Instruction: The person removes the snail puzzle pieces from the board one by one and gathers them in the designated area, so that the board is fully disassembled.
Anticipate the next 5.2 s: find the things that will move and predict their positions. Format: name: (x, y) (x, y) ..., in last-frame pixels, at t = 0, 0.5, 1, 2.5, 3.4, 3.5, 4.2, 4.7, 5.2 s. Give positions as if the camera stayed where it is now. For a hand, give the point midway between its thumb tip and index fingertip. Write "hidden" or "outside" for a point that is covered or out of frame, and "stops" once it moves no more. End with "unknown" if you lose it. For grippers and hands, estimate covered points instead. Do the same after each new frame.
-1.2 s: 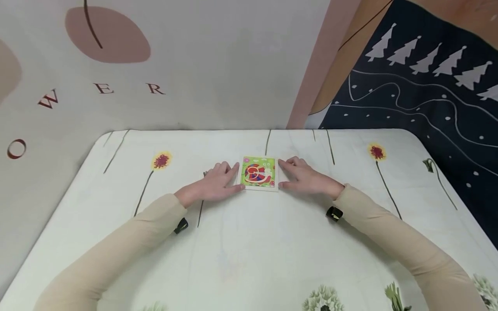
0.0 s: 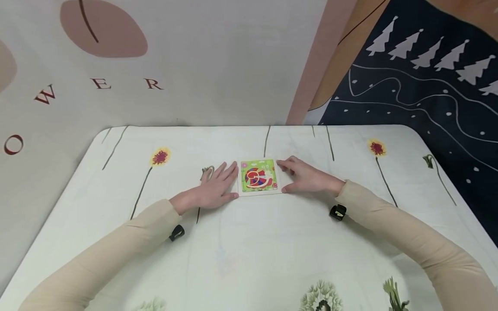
right hand: (273, 176) (273, 172) (267, 167) (244, 163) stops

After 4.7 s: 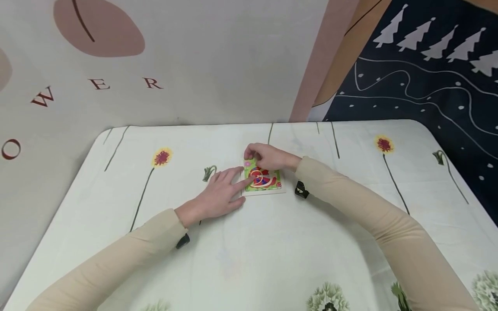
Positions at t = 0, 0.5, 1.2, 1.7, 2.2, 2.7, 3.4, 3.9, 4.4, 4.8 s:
puzzle piece with pink flower: (249, 163) (250, 163) (251, 162) (254, 161) (265, 158) (277, 156) (290, 155) (297, 155) stops
right hand: (244, 162) (243, 161) (244, 159) (249, 157) (260, 153) (274, 150) (288, 148) (294, 148) stops

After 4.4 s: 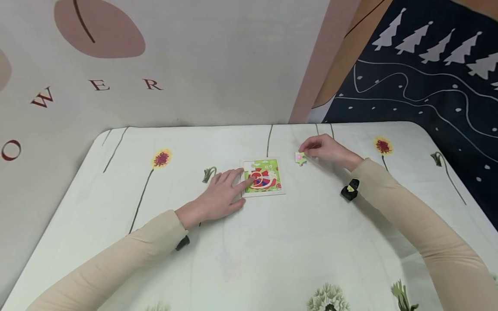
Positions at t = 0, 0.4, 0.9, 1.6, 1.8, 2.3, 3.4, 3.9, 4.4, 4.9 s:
right hand: (297, 151) (296, 152) (296, 153) (296, 151) (296, 151) (289, 153) (264, 160) (255, 162) (250, 163) (251, 164)

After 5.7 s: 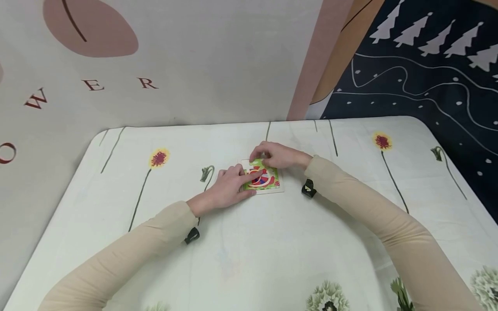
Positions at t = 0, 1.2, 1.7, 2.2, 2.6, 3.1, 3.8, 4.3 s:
green edge puzzle piece: (258, 163) (259, 162) (258, 163) (260, 161) (261, 160) (267, 158) (275, 159) (284, 159)
right hand: (250, 162) (252, 161) (252, 159) (253, 158) (255, 157) (262, 155) (274, 155) (283, 154)

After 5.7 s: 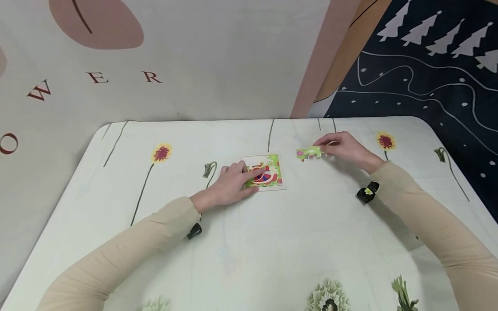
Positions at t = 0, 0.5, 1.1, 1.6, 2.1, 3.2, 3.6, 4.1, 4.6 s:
right hand: (311, 146) (313, 147) (311, 149) (311, 151) (312, 152) (311, 149) (303, 151) (289, 153) (276, 154)

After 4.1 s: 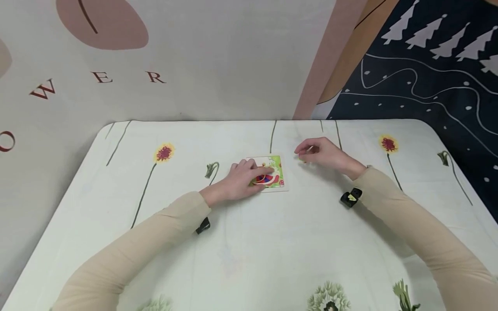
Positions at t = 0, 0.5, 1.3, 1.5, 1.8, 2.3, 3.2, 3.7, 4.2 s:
green corner puzzle piece: (275, 161) (275, 161) (276, 163) (276, 163) (275, 163) (277, 160) (280, 157) (285, 156) (293, 156)
right hand: (292, 155) (279, 156) (268, 161) (268, 163) (268, 164) (268, 164) (274, 153) (279, 152) (288, 150)

